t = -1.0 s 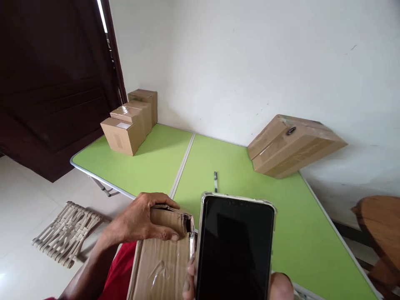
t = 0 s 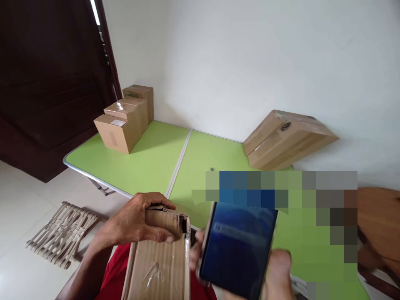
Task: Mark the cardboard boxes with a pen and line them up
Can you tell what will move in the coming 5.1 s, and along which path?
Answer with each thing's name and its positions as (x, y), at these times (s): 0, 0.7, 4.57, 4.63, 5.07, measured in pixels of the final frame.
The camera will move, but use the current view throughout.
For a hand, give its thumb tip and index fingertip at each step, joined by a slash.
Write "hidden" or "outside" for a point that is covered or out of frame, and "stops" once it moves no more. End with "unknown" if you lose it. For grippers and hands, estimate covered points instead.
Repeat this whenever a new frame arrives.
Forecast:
smartphone: hidden (232, 192) (227, 183) stops
worn taped cardboard box: (159, 258) (162, 248) (264, 150) stops
cardboard box with white label: (115, 133) (115, 133) (154, 150) (155, 152) (168, 155)

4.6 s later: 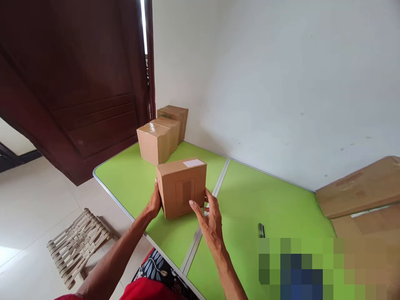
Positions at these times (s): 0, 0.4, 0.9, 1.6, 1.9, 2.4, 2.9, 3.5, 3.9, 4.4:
pen: (262, 233) (262, 233) (262, 233) (262, 233) (262, 233) (262, 233) (262, 233) (262, 233) (264, 252) (267, 236)
cardboard box with white label: (182, 188) (201, 203) (211, 223) (221, 245) (218, 239) (230, 257) (222, 285) outside (216, 296) (218, 291)
left hand: (159, 177)/(174, 179) (173, 185)/(193, 192) (184, 207)/(191, 181) (227, 264)/(221, 215) (202, 220)/(184, 184) (208, 250)/(203, 206) (215, 234)/(207, 211) (210, 242)/(201, 219) (207, 240)/(201, 217) (204, 239)/(200, 218)
right hand: (192, 200)/(203, 187) (218, 223)/(225, 206) (230, 242)/(205, 217) (245, 287)/(223, 241) (257, 270)/(244, 242) (272, 276)/(255, 245) (251, 255)/(236, 247) (220, 250)/(230, 247) (261, 249)/(261, 253) (263, 241)/(262, 243)

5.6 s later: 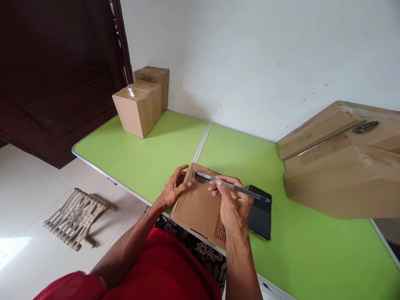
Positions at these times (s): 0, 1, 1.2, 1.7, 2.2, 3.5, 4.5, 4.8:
smartphone: (259, 213) (259, 213) (259, 213) (259, 213) (259, 213) (259, 213) (272, 225) (325, 251)
pen: (233, 187) (254, 187) (258, 190) (241, 191) (232, 193) (231, 165) stops
right hand: (217, 178)/(216, 178) (261, 182)/(246, 173) (240, 181)/(253, 178) (232, 182)/(224, 180) (217, 187)/(213, 187) (231, 167)/(237, 173) (248, 217)/(264, 220) (281, 230)/(277, 221)

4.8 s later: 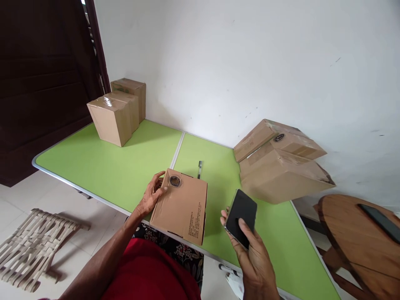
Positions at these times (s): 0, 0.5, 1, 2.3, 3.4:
smartphone: (241, 218) (176, 195) (173, 197) (232, 206) (225, 204)
cardboard box with white label: (181, 206) (190, 203) (190, 205) (182, 206) (197, 206)
left hand: (168, 187)/(167, 173) (165, 188)/(167, 172) (164, 188)/(167, 173) (167, 186)/(166, 172) (178, 184)/(173, 170)
right hand: (236, 218)/(234, 212) (196, 192)/(172, 190) (191, 193)/(168, 192) (244, 201)/(230, 204) (225, 203)/(225, 205)

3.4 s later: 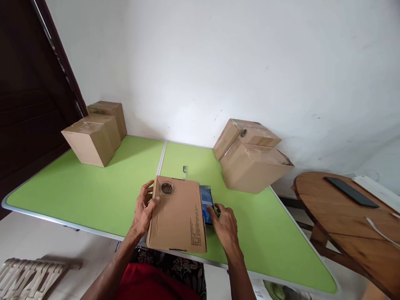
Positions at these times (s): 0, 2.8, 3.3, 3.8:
smartphone: (207, 205) hidden (186, 212) (186, 212)
cardboard box with white label: (177, 213) hidden hidden (212, 182)
plain taped cardboard box: (88, 142) (118, 163) (130, 172) (171, 191)
left hand: (159, 195)/(155, 182) (76, 163)/(101, 170) (104, 171)/(116, 170) (130, 197)/(137, 180)
right hand: (209, 204)/(212, 205) (136, 161)/(136, 160) (128, 202)/(144, 174) (169, 219)/(168, 210)

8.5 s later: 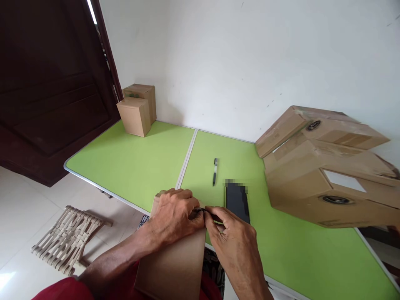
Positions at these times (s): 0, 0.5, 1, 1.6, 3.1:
pen: (215, 172) (215, 170) (233, 170) (246, 235) (209, 175)
left hand: (196, 211)/(200, 212) (193, 207)/(194, 212) (191, 225)/(201, 204) (191, 226)/(195, 202) (191, 224)/(194, 202)
right hand: (207, 211)/(200, 213) (212, 180)/(214, 180) (218, 175)/(218, 178) (211, 218)/(206, 215) (203, 182)/(209, 185)

